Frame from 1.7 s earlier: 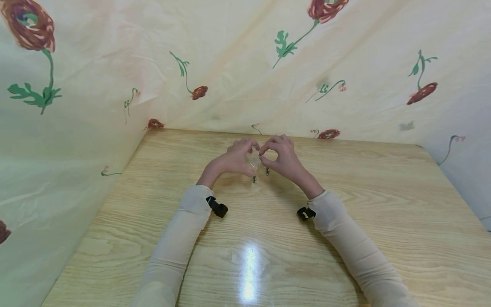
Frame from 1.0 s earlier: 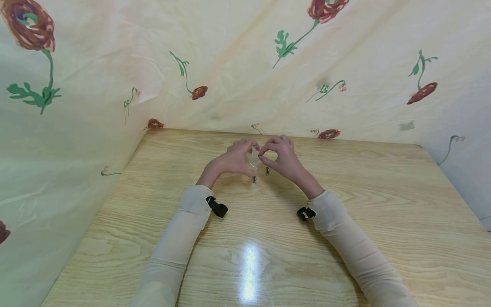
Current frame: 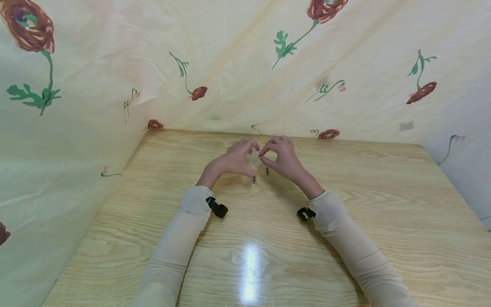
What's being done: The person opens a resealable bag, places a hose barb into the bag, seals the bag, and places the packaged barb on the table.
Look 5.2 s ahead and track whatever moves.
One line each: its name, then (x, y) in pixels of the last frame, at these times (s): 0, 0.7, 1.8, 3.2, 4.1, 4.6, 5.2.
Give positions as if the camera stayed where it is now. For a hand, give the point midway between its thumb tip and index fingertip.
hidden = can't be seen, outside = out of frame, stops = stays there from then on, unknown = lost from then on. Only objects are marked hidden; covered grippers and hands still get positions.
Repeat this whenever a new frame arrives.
right hand: (268, 157) (267, 157) (277, 158) (275, 175) (279, 176) stops

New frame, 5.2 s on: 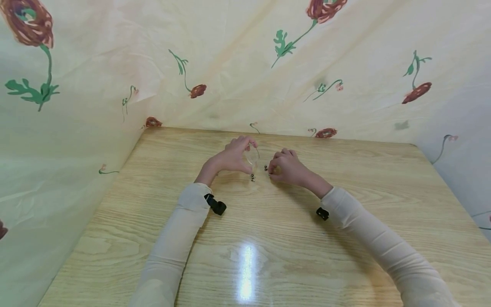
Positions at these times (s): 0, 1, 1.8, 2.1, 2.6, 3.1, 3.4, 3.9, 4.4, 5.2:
tiny metal hose barb: hidden hidden (267, 164) (268, 161) (267, 154) (266, 151) (263, 151) (260, 152) stops
right hand: (278, 176) (277, 176) (276, 164) (276, 160) (275, 155) (274, 153) (271, 152) (267, 153) stops

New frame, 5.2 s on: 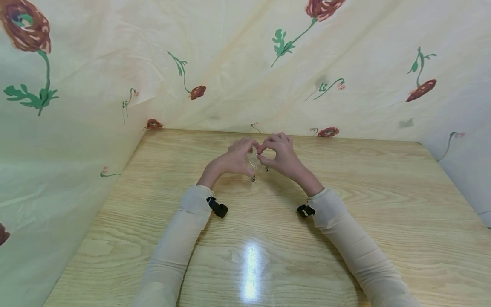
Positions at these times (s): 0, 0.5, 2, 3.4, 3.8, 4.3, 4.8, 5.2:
right hand: (266, 156) (266, 156) (272, 155) (277, 169) (276, 170) (276, 172) stops

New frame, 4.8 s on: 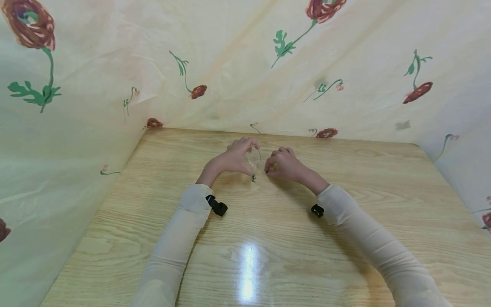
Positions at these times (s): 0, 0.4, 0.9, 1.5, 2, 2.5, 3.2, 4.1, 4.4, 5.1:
tiny metal hose barb: hidden hidden hidden hidden hidden (266, 171) (264, 169) (264, 161) (264, 159) (260, 153)
right hand: (275, 174) (275, 174) (276, 175) (276, 176) (276, 174) (275, 172) (273, 169) (272, 162) (273, 160) (269, 154)

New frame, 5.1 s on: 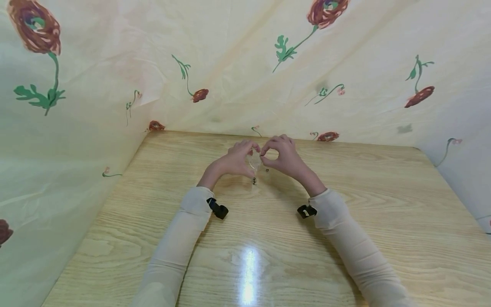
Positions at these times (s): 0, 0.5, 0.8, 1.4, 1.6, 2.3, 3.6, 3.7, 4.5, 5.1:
right hand: (270, 157) (267, 156) (266, 157) (264, 158) (264, 159) (264, 158) (275, 160) (276, 161) (277, 169) (276, 172)

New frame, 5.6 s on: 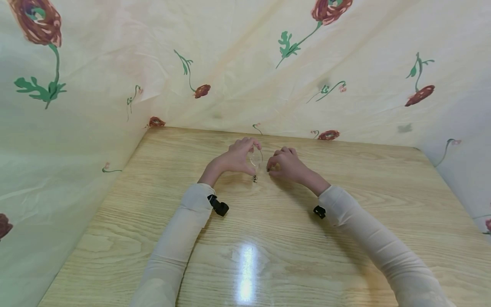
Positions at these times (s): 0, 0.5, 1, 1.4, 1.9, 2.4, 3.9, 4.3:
tiny metal hose barb: (268, 170) (268, 171) hidden hidden hidden hidden (269, 156) (266, 151)
right hand: (276, 173) (277, 173) (277, 174) (278, 175) (279, 174) (280, 171) (278, 156) (275, 152)

